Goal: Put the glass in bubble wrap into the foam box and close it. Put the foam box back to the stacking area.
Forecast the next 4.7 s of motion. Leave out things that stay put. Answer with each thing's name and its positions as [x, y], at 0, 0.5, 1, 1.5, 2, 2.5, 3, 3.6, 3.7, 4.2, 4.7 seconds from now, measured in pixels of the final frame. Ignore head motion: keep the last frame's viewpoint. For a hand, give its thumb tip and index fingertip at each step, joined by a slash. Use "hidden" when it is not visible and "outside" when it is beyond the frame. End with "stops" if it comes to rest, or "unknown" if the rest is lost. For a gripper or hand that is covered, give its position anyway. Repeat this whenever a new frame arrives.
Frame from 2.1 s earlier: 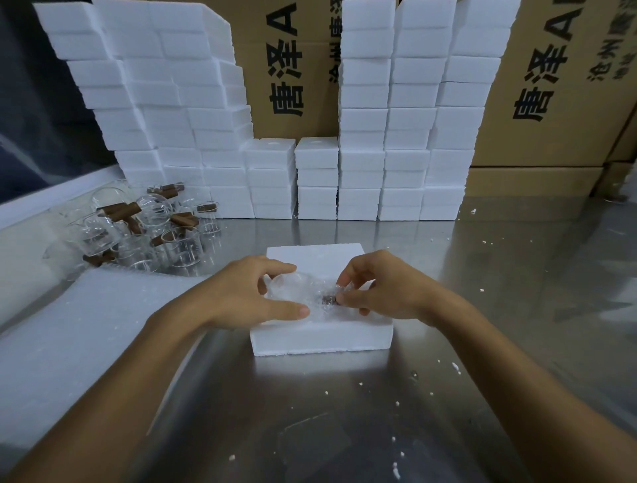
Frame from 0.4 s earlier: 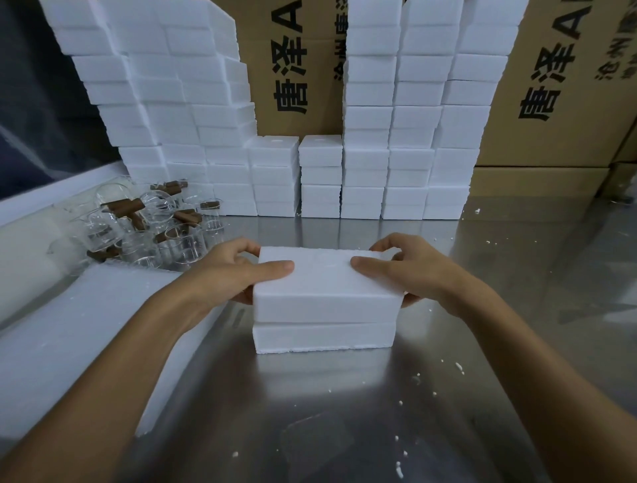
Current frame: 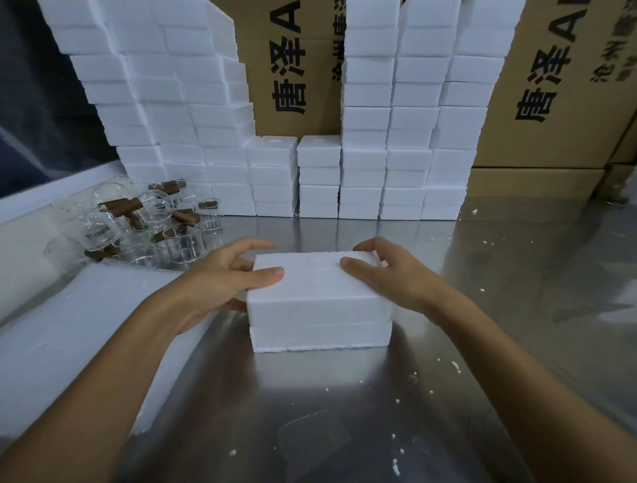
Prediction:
white foam box base: [320, 336] [321, 336] [322, 338] [321, 342] [316, 325] [310, 312] [318, 314] [301, 148] [304, 144] [308, 136] [320, 135]
white foam box lid: [320, 286] [320, 286] [324, 287] [321, 290] [321, 273] [325, 263] [315, 258] [306, 109] [310, 113] [313, 113] [320, 114]
left hand: [280, 271]/[283, 250] [280, 333]/[296, 264] [284, 336]/[298, 262] [276, 337]/[294, 267] [288, 309]/[276, 238] [327, 262]/[294, 274] [288, 253]/[291, 264] [287, 279]/[286, 289] [290, 277]/[287, 289] [293, 282]/[293, 285] [295, 285]/[297, 285]
right hand: [345, 252]/[352, 248] [351, 274]/[355, 241] [362, 323]/[362, 260] [359, 337]/[361, 262] [358, 330]/[371, 263] [333, 323]/[371, 264] [340, 321]/[336, 260] [316, 159]/[307, 111] [320, 156]/[315, 109] [331, 158]/[322, 102] [274, 189]/[272, 143]

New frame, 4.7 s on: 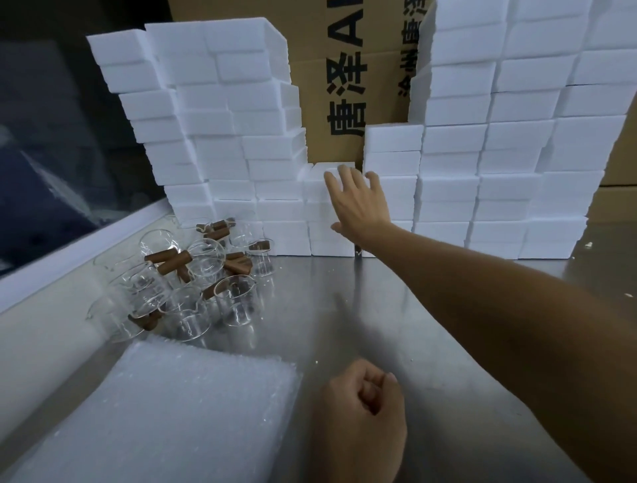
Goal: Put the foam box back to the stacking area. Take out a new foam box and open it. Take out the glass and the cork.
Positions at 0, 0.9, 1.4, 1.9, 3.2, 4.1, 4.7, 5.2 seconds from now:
white foam box base: [320, 210] [323, 196] [334, 210] [436, 363] outside outside stops
white foam box lid: [320, 183] [321, 174] [335, 178] [442, 313] [522, 447] outside stops
glass cup with wooden handle: [238, 299] [238, 299] [238, 299] [238, 299] [238, 299] [239, 296] [252, 292] [342, 291]
left hand: [389, 376]/[394, 381] [398, 389]/[395, 380] [396, 385]/[389, 390] [360, 355]/[307, 326] [378, 360]/[359, 348] [227, 322]/[218, 290] [265, 322]/[268, 324] [340, 291]/[349, 307]
right hand: [336, 227]/[333, 174] [348, 204]/[331, 161] [349, 225]/[351, 165] [469, 371]/[503, 284] [504, 368]/[518, 380] [530, 350]/[522, 355] [517, 346]/[508, 348] [515, 318]/[510, 317]

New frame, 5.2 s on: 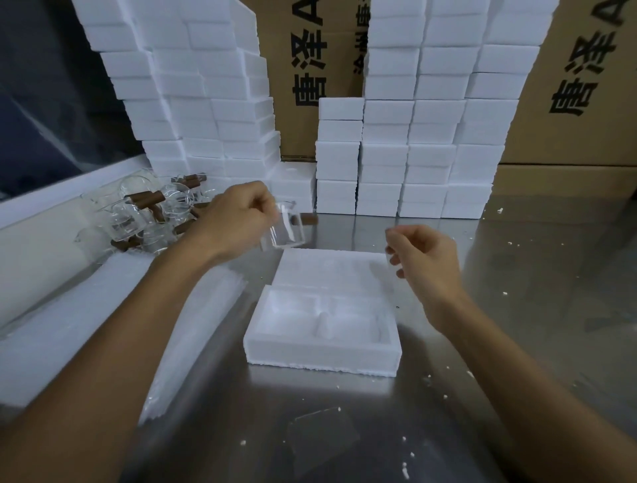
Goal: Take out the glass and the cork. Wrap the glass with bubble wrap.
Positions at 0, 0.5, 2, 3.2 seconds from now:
glass cup with wooden handle: [286, 226] [319, 255] [378, 243] [363, 241]
clear bubble wrap bag: [90, 324] [90, 324] [240, 239] [298, 190]
left hand: [270, 211]/[272, 217] [305, 229]/[310, 235] [230, 222]/[260, 222] [314, 273]/[333, 179]
right hand: [391, 234]/[387, 232] [304, 289]/[325, 261] [359, 230]/[368, 182] [366, 214]/[335, 214]

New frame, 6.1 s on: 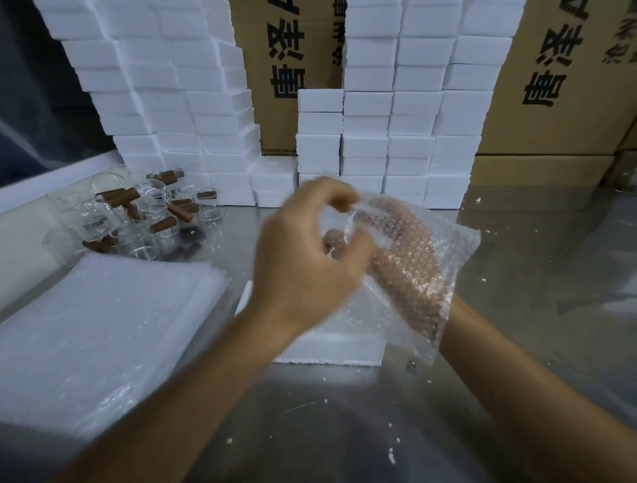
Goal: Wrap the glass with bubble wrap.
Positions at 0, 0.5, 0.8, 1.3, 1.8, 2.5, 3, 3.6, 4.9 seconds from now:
glass cup with wooden handle: hidden hidden hidden [300, 212] [331, 244] [312, 253] [314, 256] [331, 263] [354, 232]
clear bubble wrap bag: [403, 269] [369, 263] [364, 264] [323, 182] [351, 196] [325, 212] [312, 231] [324, 235] [355, 223]
left hand: [371, 235]/[369, 207] [304, 224]/[315, 224] [312, 234]/[320, 227] [293, 200]/[286, 202] [334, 220]/[338, 224] [289, 200]/[299, 201] [290, 194]/[303, 183] [302, 192]/[283, 179] [393, 249]/[348, 206]

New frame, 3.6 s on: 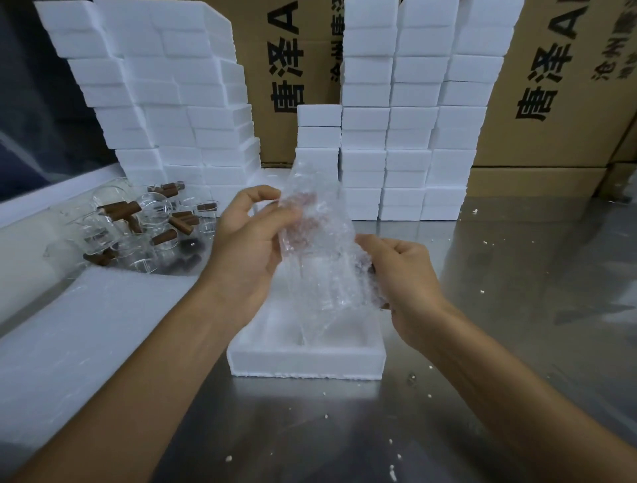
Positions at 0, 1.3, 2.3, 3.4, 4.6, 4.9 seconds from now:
glass cup with wooden handle: [330, 277] [353, 246] [335, 287] [331, 262] [338, 270] [336, 268]
clear bubble wrap bag: [323, 249] [355, 237] [339, 312] [331, 265] stops
left hand: [302, 207]/[284, 195] [392, 264]/[348, 222] [355, 290]/[330, 254] [322, 221]/[340, 238] [316, 294]/[337, 241] [310, 285]/[331, 241]
right hand: [354, 240]/[360, 266] [389, 200]/[388, 231] [313, 255]/[355, 303] [332, 245]/[323, 245] [322, 310]/[348, 283] [321, 304]/[332, 265]

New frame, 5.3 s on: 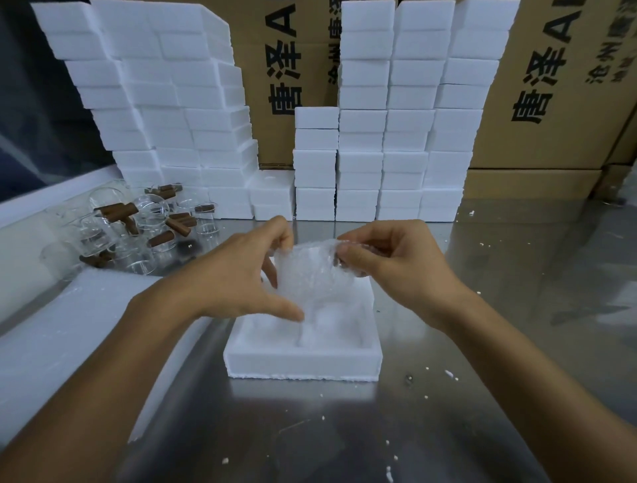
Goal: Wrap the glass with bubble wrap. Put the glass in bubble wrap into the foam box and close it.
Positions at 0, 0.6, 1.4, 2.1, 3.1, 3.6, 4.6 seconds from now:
white foam box base: [303, 344] [303, 344] [303, 344] [303, 344] [303, 344] [303, 344] [297, 358]
white foam box lid: [361, 284] [361, 284] [361, 284] [311, 246] [309, 288] [311, 294] [306, 296]
glass cup with wooden handle: [311, 273] [279, 310] [299, 311] [299, 311] hidden hidden hidden
clear bubble wrap bag: [311, 272] [277, 309] [293, 312] [293, 312] hidden hidden hidden
left hand: [310, 320]/[290, 258] [278, 338]/[282, 294] [304, 287]/[284, 268] [269, 229]/[246, 219] [266, 259]/[269, 275] [270, 271]/[270, 272] [253, 349]/[269, 265]
right hand: [340, 250]/[336, 251] [309, 307]/[307, 300] [347, 292]/[342, 278] [366, 214]/[372, 215] [349, 262]/[357, 261] [348, 266]/[350, 250] [327, 338]/[343, 267]

